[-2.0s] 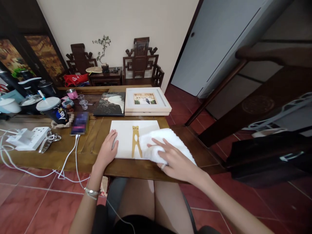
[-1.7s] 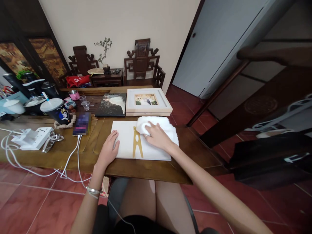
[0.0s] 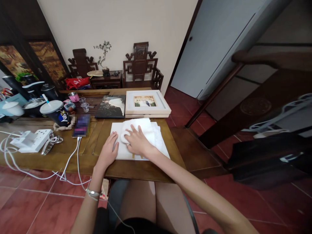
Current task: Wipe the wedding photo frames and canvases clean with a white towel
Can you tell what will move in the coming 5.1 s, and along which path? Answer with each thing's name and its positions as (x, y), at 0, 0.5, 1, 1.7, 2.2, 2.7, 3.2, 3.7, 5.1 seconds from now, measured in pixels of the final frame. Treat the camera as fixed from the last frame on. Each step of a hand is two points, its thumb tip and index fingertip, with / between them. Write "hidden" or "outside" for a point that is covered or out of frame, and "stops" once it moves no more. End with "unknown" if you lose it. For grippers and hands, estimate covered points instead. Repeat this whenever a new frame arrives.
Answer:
white towel: (142, 134) (141, 142) (136, 149) (128, 125) (161, 130) (162, 133) (163, 138) (164, 138) (168, 149)
left hand: (118, 143)/(120, 135) (118, 142)/(120, 135) (108, 136)/(112, 129) (118, 142)/(119, 136) stops
right hand: (127, 144)/(124, 138) (131, 157)/(127, 152) (125, 169)/(121, 167) (118, 129)/(117, 129) (154, 136)/(155, 139) (156, 142)/(155, 144) (155, 151)/(152, 151) (157, 149)/(153, 150) (159, 165)/(154, 165)

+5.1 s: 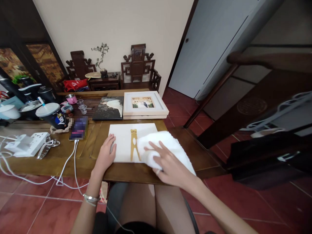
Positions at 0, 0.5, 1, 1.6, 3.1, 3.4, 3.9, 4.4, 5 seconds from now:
white towel: (166, 150) (152, 132) (148, 153) (142, 132) (134, 132) (136, 153) (124, 126) (154, 127) (158, 134)
left hand: (116, 144)/(117, 138) (116, 144)/(117, 138) (116, 144)/(117, 138) (116, 144)/(118, 138) (112, 141)/(114, 134) (110, 140)/(112, 133) (116, 144)/(118, 138) stops
right hand: (158, 167)/(152, 168) (149, 142)/(140, 138) (162, 175)/(147, 178) (140, 147)/(129, 144) (127, 144)/(121, 140) (131, 177)/(124, 177) (119, 136)/(114, 135) (152, 137)/(146, 137) (146, 145)/(146, 144)

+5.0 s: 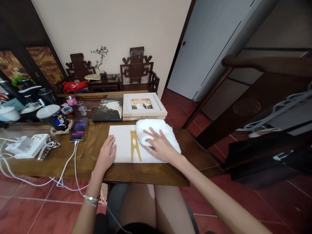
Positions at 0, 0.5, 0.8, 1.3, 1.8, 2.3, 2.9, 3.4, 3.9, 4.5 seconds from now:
white towel: (157, 135) (163, 150) (159, 140) (159, 137) (160, 137) (162, 141) (150, 134) (149, 153) (140, 135) (137, 133)
right hand: (145, 146)/(145, 145) (155, 170)/(154, 174) (150, 156)/(151, 160) (146, 148)/(145, 149) (148, 146)/(147, 148) (150, 152)/(150, 155) (135, 138)/(133, 138) (136, 172)/(132, 172) (127, 150)/(126, 148) (121, 143)/(121, 140)

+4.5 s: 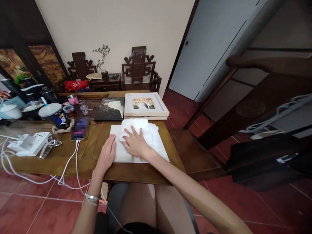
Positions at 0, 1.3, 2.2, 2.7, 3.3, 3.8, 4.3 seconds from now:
white towel: (138, 133) (150, 127) (157, 132) (161, 140) (129, 125) (150, 128) (141, 154)
right hand: (123, 143)/(122, 139) (138, 127)/(138, 132) (145, 139)/(145, 140) (155, 150)/(154, 153) (116, 126)/(118, 129) (137, 124)/(136, 127) (122, 174)/(122, 173)

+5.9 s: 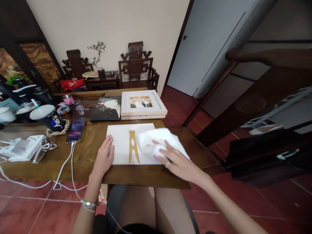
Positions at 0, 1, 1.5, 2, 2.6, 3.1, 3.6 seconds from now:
white towel: (162, 143) (148, 154) (175, 150) (173, 141) (157, 157) stops
white wedding canvas with gold stand: (133, 144) (123, 159) (139, 149) (114, 139) (92, 101) (102, 90) (100, 92)
dark wedding photo canvas: (107, 109) (107, 109) (107, 109) (107, 109) (107, 109) (105, 111) (98, 116)
left hand: (113, 146)/(114, 138) (85, 170)/(98, 148) (116, 173)/(115, 170) (89, 161)/(93, 160) (88, 106)/(90, 108) (103, 117)/(102, 117) (95, 120)/(91, 121)
right hand: (155, 157)/(156, 162) (148, 178)/(146, 157) (156, 140)/(153, 136) (162, 159)/(164, 156) (112, 110)/(97, 103) (121, 100)/(106, 88) (119, 101)/(104, 91)

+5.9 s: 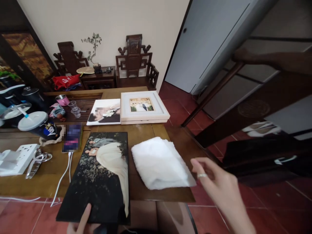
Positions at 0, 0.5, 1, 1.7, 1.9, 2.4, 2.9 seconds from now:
white towel: (160, 164) (160, 162) (159, 161) (162, 160) (160, 160) (161, 159) (166, 160)
right hand: (189, 160)/(189, 164) (184, 169)/(189, 178) (170, 149)/(177, 132) (182, 159)/(187, 143) (179, 155)/(182, 151) (176, 151)/(179, 142) (185, 163)/(198, 147)

